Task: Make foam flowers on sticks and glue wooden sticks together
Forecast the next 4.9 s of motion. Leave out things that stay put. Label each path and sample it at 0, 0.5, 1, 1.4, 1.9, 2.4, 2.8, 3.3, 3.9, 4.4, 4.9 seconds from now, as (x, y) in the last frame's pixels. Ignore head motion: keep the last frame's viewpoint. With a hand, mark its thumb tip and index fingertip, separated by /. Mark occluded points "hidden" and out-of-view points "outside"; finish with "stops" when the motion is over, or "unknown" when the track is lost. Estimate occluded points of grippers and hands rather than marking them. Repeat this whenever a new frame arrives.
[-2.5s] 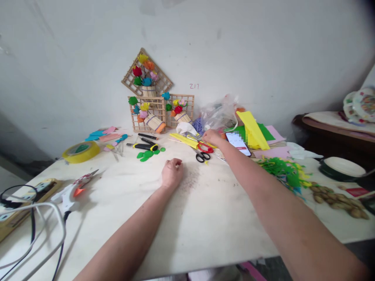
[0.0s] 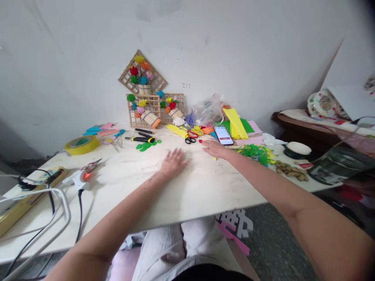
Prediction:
left hand: (187, 163)/(185, 155) (215, 175)/(207, 162) (198, 162)/(198, 161) (200, 167)/(194, 159) (199, 154)/(202, 162) (182, 150)/(182, 149) (190, 159)/(189, 154) (171, 153)/(168, 147) (161, 145)/(154, 141) (152, 139)/(149, 137) (143, 137)/(147, 137)
right hand: (203, 149)/(202, 144) (211, 168)/(208, 158) (205, 157)/(202, 152) (202, 166)/(200, 156) (206, 160)/(204, 155) (196, 173)/(195, 162) (223, 170)/(220, 159) (191, 169)/(191, 159) (185, 161)/(184, 155) stops

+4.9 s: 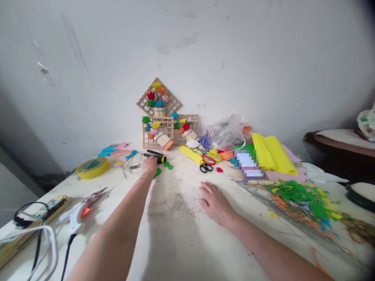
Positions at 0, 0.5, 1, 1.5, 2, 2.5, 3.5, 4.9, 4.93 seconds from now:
black and yellow knife: (146, 162) (156, 158) stops
bundle of thin metal wires: (291, 219) (291, 219) (291, 219) (291, 219) (291, 219) (291, 219) (286, 212) (279, 216) (278, 216)
pile of green and orange scraps: (303, 200) (303, 200) (303, 200) (303, 200) (303, 200) (303, 200) (302, 206) (309, 205) (309, 205)
left hand: (154, 161)/(158, 161) (161, 158)/(164, 156) (190, 166)/(191, 167) (200, 173)/(199, 171) (204, 174)/(203, 174) (205, 175)/(204, 174) (238, 189)/(240, 182) (262, 206)/(262, 205) (262, 206)/(262, 205)
right hand: (202, 199)/(199, 190) (201, 198)/(198, 189) (203, 190)/(202, 181) (218, 180)/(217, 182) (223, 178)/(226, 169) (263, 169)/(262, 163) (304, 208)/(280, 189) (299, 208)/(288, 201) (299, 208)/(287, 200)

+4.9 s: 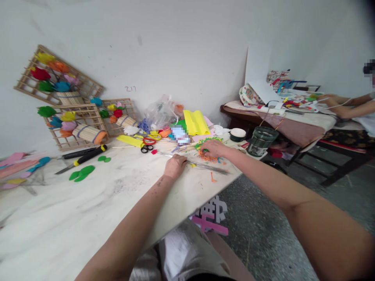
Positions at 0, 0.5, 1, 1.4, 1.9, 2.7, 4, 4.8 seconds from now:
bundle of thin metal wires: (196, 164) (196, 164) (188, 162) (195, 165) (196, 166) (195, 166) (199, 165) (198, 167)
right hand: (205, 154)/(201, 152) (204, 159)/(197, 157) (193, 165)/(193, 166) (206, 148)/(205, 150) (215, 174)/(214, 178) (206, 172)/(209, 174) (225, 186)/(226, 188) (213, 146)/(218, 145)

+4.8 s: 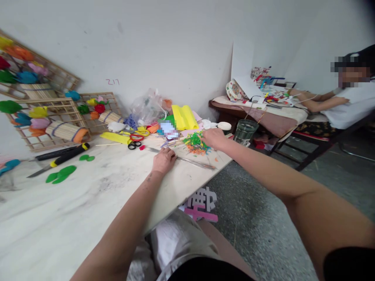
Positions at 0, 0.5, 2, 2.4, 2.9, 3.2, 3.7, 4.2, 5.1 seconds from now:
left hand: (176, 156)/(175, 157) (176, 155)/(174, 157) (176, 156)/(174, 157) (175, 156)/(174, 157) (175, 156)/(174, 157) (175, 156)/(174, 157) (175, 155)/(175, 153) (182, 149)/(181, 153) (184, 147)/(183, 152)

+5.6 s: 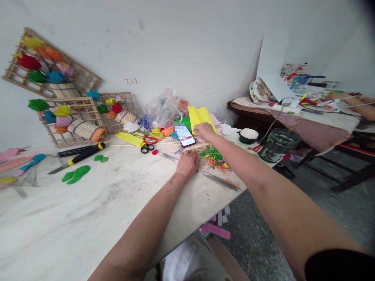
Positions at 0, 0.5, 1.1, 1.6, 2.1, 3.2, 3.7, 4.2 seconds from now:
bunch of wooden sticks: (198, 147) (198, 147) (202, 141) (204, 143) (206, 142) (210, 140) (211, 140) (212, 137)
left hand: (201, 157)/(200, 159) (201, 156)/(200, 160) (199, 148)/(200, 148) (200, 147)/(197, 149) (199, 145)/(197, 146) stops
right hand: (195, 131)/(195, 132) (215, 142)/(213, 141) (203, 141)/(209, 141) (211, 143)/(209, 145) (215, 150)/(207, 150) (215, 144)/(212, 144) (221, 147)/(221, 148) (226, 141)/(226, 141)

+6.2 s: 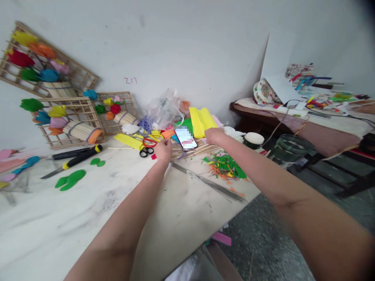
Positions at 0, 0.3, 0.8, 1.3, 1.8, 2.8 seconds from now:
smartphone: (186, 138) (184, 138) (182, 136) (183, 136) (203, 134) (213, 126)
left hand: (170, 140)/(171, 144) (170, 144)/(171, 145) (170, 147)/(170, 146) (172, 148)/(171, 146) (181, 148)/(181, 146) (185, 143)/(183, 147)
right hand: (202, 142)/(204, 137) (182, 143)/(190, 133) (179, 145)/(187, 131) (179, 143)/(188, 130) (197, 138)/(206, 125) (209, 130)/(216, 118)

